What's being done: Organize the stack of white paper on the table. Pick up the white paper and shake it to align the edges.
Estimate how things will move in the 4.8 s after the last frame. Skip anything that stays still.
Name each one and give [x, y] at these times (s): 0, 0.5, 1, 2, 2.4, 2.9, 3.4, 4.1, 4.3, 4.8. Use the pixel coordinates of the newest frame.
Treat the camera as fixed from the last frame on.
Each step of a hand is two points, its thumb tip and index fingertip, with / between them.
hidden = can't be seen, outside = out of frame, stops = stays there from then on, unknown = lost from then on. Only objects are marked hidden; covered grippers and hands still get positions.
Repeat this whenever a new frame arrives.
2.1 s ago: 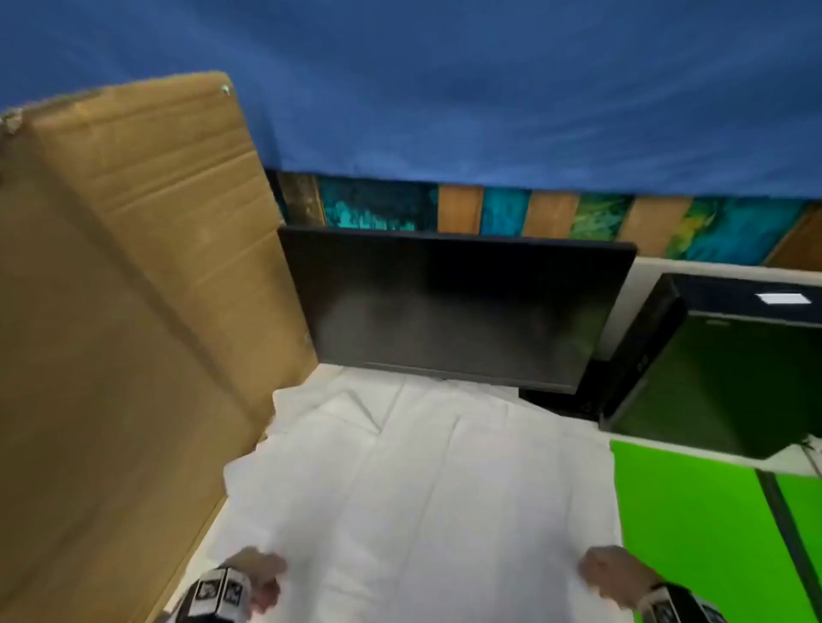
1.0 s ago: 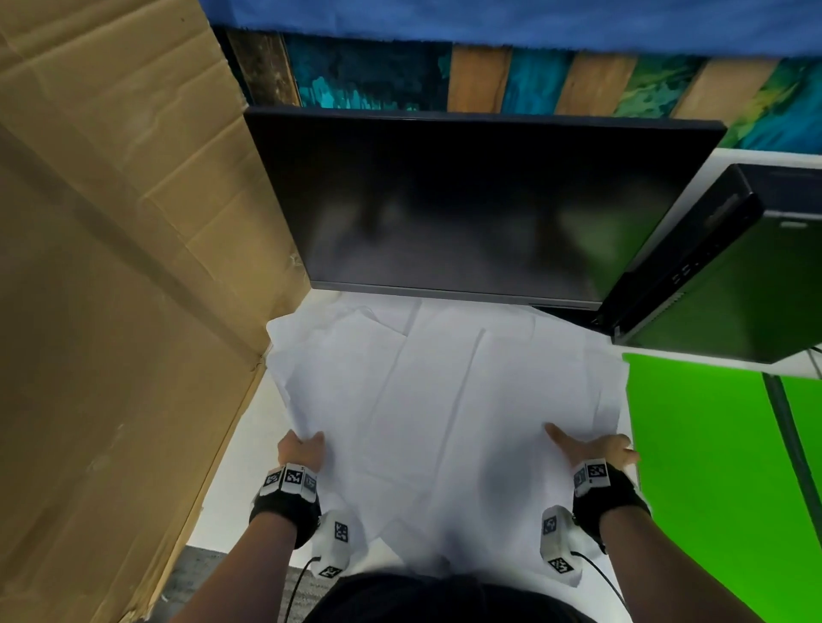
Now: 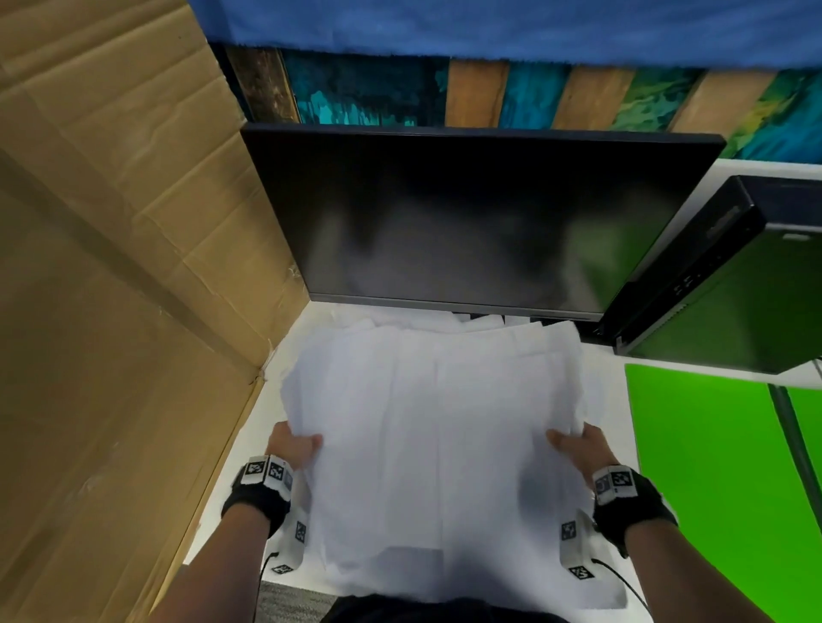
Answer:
stack of white paper: [437, 456] [434, 448] [441, 449] [449, 451] [448, 443] [448, 462] [443, 356] [478, 300] [489, 244] [497, 327]
left hand: [324, 437]/[302, 440] [379, 410]/[362, 416] [354, 413]/[324, 429] [383, 403]/[357, 417] [398, 410]/[346, 395] [390, 466]/[386, 450] [404, 398]/[387, 381] [431, 320]/[418, 280] [444, 294]/[426, 256] [441, 326]/[429, 284]
right hand: [547, 435]/[552, 432] [471, 441]/[486, 439] [566, 453]/[613, 460] [537, 421]/[573, 433] [511, 434]/[526, 426] [503, 458]/[520, 444] [525, 406]/[544, 379] [537, 329]/[540, 317] [559, 290]/[568, 266] [553, 333]/[565, 294]

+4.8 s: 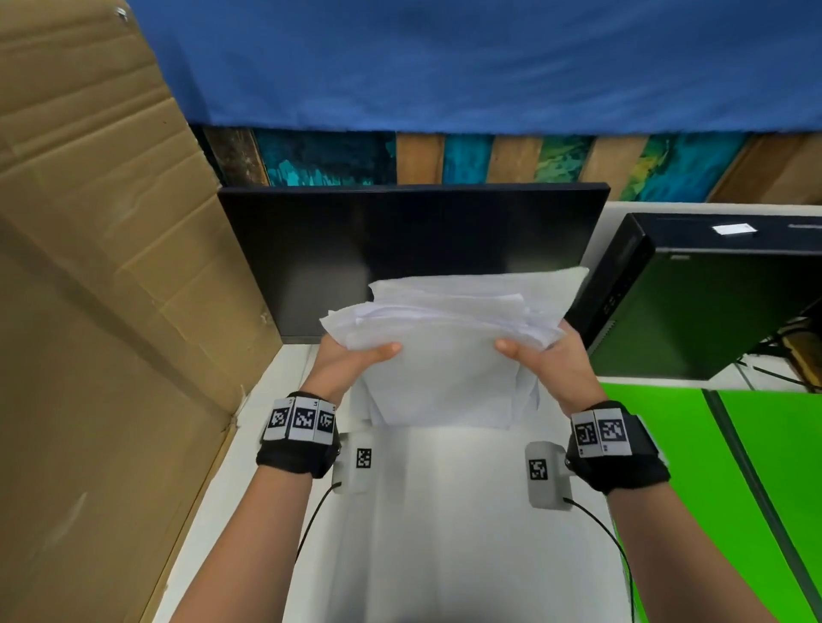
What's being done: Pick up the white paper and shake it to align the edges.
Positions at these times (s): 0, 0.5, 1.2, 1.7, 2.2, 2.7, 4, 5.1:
stack of white paper: [452, 349] [466, 315] [451, 363] [438, 392] [451, 360] [434, 426] [444, 384] [445, 395]
left hand: [400, 349]/[389, 314] [410, 297]/[400, 289] [399, 304]/[391, 304] [410, 352]/[380, 312] [412, 335]/[359, 267] [354, 343]/[355, 354] [365, 389]/[357, 373] [365, 385]/[356, 368]
right hand: [496, 347]/[505, 314] [512, 308]/[523, 288] [504, 331]/[512, 303] [486, 378]/[493, 345] [505, 305]/[508, 309] [524, 379]/[523, 382] [522, 394]/[529, 371] [526, 398]/[545, 351]

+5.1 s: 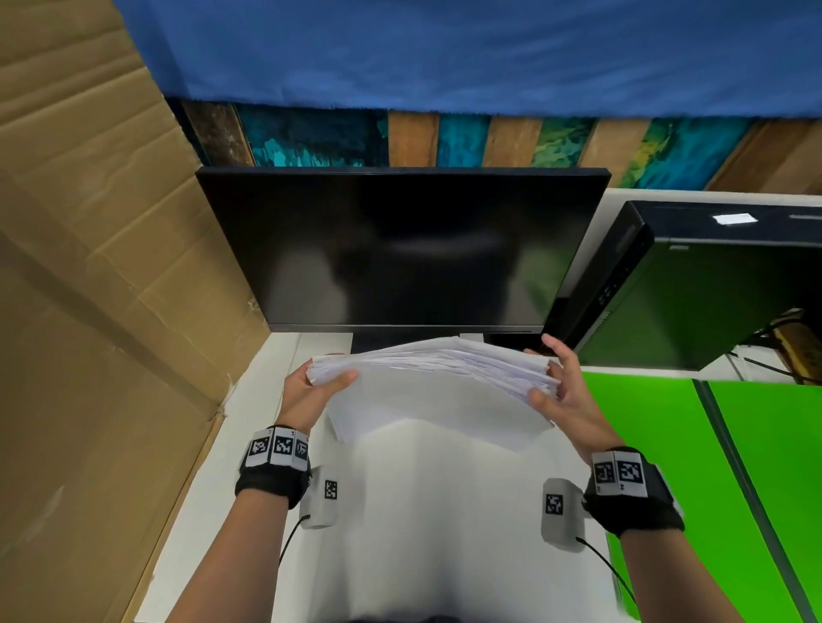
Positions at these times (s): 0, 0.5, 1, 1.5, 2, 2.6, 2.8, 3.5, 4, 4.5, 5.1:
stack of white paper: [437, 387] [417, 383] [421, 376] [450, 335] [430, 411] [460, 388] [457, 393] [466, 384] [473, 397] stops
left hand: [355, 376]/[345, 358] [347, 365]/[342, 362] [340, 348]/[335, 348] [343, 345]/[339, 320] [339, 387]/[343, 373] [415, 331]/[424, 329] [402, 344]/[411, 337] [433, 365]/[401, 310] [433, 381]/[427, 330] [429, 365]/[424, 334] [429, 359]/[430, 341]
right hand: [518, 391]/[539, 342] [493, 462]/[513, 369] [480, 435]/[521, 360] [538, 360]/[541, 346] [515, 390]/[520, 389] [536, 348]/[547, 365] [552, 354]/[564, 353] [521, 374]/[531, 337] [530, 401]/[534, 354] [581, 384]/[579, 370] [527, 416]/[534, 336]

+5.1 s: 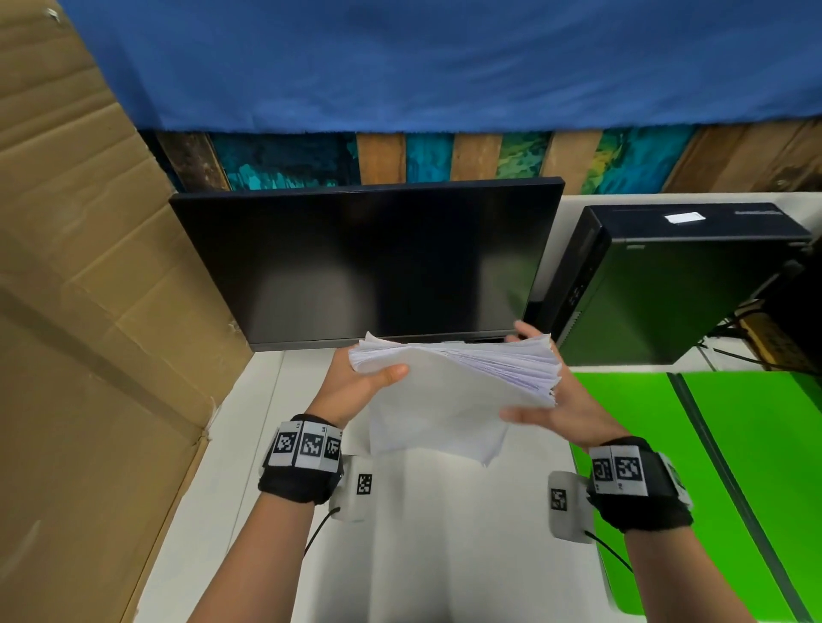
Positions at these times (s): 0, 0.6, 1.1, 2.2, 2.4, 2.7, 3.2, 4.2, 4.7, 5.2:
stack of white paper: [450, 394] [447, 378] [437, 411] [437, 433] [430, 430] [435, 393] [444, 396] [442, 395] [466, 385] [453, 398]
left hand: [405, 366]/[405, 349] [361, 328]/[371, 320] [374, 317]/[381, 318] [355, 405]/[350, 395] [365, 376]/[362, 369] [343, 355]/[344, 354] [405, 393]/[399, 356] [404, 386]/[400, 334] [360, 338]/[379, 332] [418, 413]/[406, 383]
right hand: [502, 415]/[504, 338] [519, 333]/[509, 325] [503, 371]/[514, 391] [520, 411]/[525, 406] [497, 398]/[499, 389] [506, 370]/[502, 385] [481, 394]/[483, 372] [484, 371]/[479, 343] [521, 336]/[515, 334] [482, 403]/[493, 383]

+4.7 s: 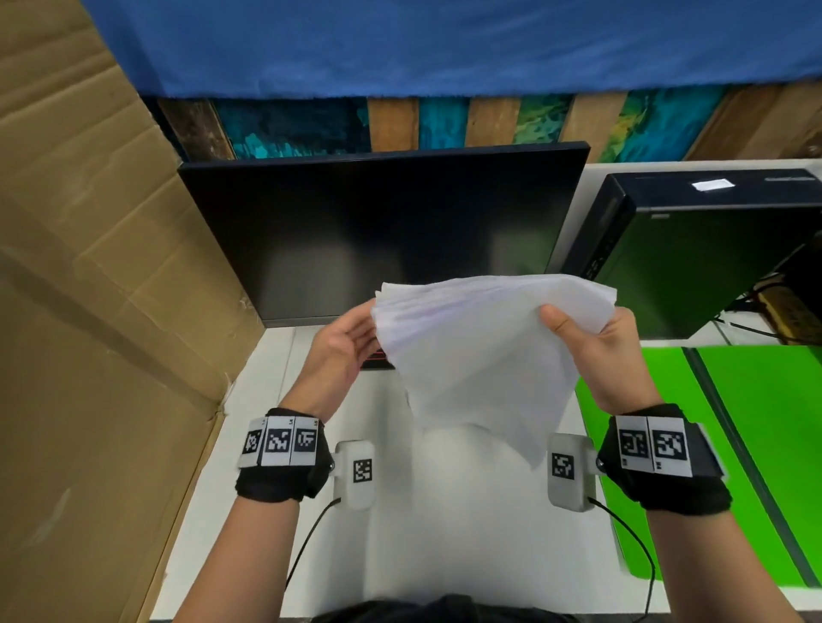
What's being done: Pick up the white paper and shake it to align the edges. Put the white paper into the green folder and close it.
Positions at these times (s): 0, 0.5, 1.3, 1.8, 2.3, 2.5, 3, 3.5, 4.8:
stack of white paper: [488, 357] [471, 372] [607, 445] [714, 474] [681, 455] [644, 447] [558, 450] [556, 448] hidden
green folder: [732, 456] [732, 456] [732, 456] [741, 467] [584, 462] [532, 463] [476, 463] [469, 455] [527, 460]
left hand: [379, 311]/[399, 305] [436, 386]/[423, 357] [555, 410]/[546, 411] [615, 450]/[607, 449] [526, 423]/[510, 430] [464, 423]/[448, 426] [388, 420]/[375, 426] [440, 395]/[432, 388] [486, 458]/[485, 449]
right hand: [545, 308]/[539, 305] [500, 376]/[511, 357] [641, 409]/[632, 405] [769, 449]/[771, 453] [719, 421]/[714, 422] [682, 413]/[682, 414] [590, 415]/[594, 413] [572, 388]/[587, 372] [616, 442]/[619, 440]

